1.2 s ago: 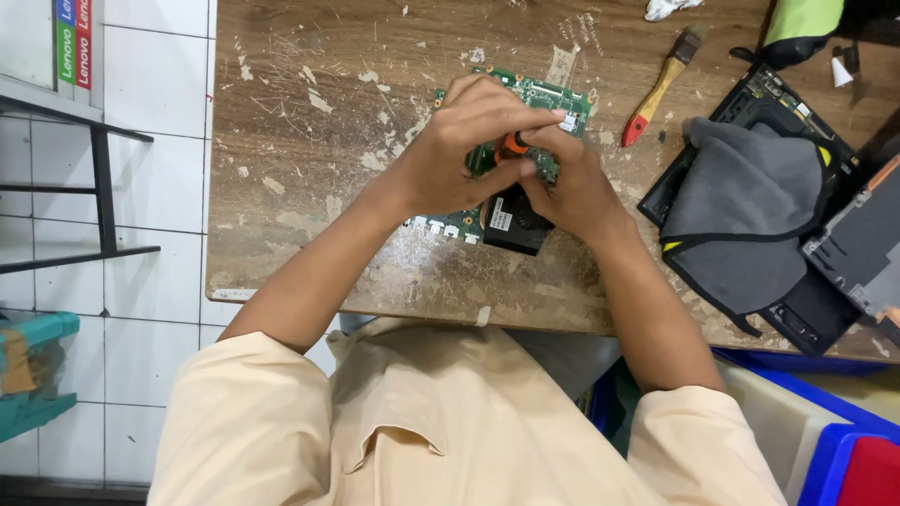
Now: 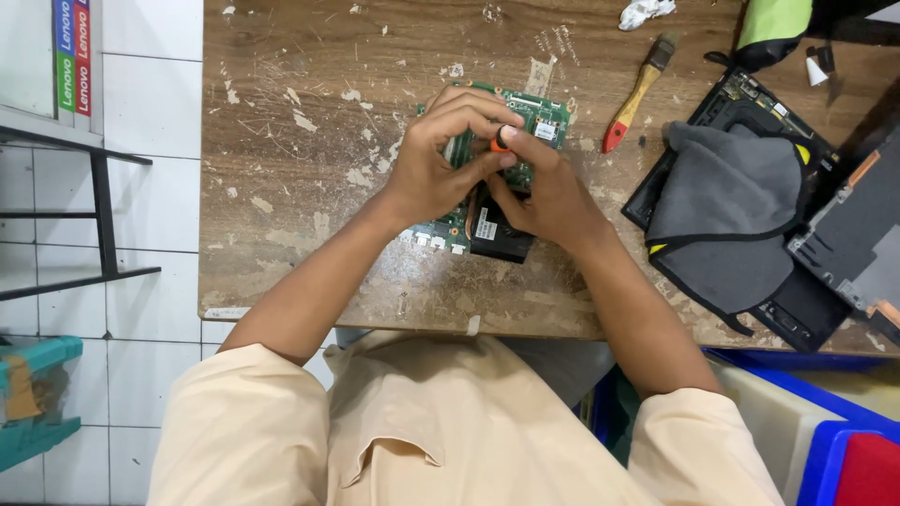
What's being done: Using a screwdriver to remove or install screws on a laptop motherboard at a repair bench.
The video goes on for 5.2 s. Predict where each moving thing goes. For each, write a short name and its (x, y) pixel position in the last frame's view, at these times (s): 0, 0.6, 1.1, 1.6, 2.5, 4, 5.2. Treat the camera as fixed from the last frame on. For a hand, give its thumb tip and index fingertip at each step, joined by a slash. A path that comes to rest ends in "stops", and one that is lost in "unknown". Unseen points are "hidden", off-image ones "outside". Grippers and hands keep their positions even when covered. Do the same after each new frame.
orange and black screwdriver: (499, 143) (495, 148) (482, 153) (494, 152) (484, 156) (498, 149) (533, 134)
left hand: (518, 162)/(509, 141) (511, 160)/(531, 131) (500, 168)/(520, 132) (495, 163)/(500, 120) (461, 138)/(502, 132) (463, 124)/(497, 130) (469, 168)/(502, 141)
right hand: (495, 172)/(513, 136) (494, 176)/(505, 139) (485, 179)/(488, 138) (483, 167)/(498, 140) (465, 174)/(484, 147) (486, 164)/(519, 129) (516, 148)/(565, 98)

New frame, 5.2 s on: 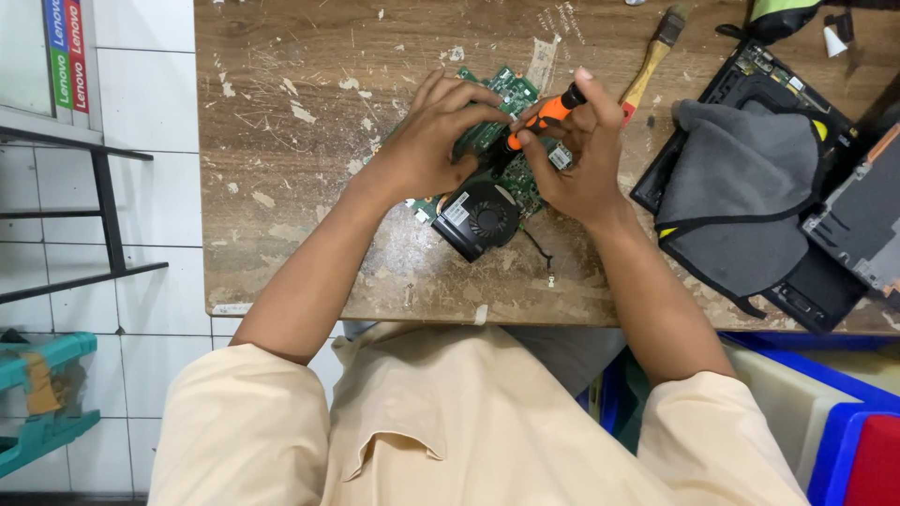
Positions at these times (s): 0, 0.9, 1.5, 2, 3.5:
green laptop motherboard with fan: (481, 160) (480, 168) (459, 170) stops
orange and black screwdriver: (541, 119) (573, 104) stops
brush with red-tipped wooden handle: (648, 65) (656, 56) (629, 64) (545, 153) (558, 135)
left hand: (474, 156)/(508, 126) (470, 138)/(435, 46) (446, 134)/(430, 106) stops
right hand: (523, 134)/(575, 80) (620, 79)/(645, 51) (596, 76)/(619, 42) (521, 162)/(511, 155) (529, 133)/(530, 139)

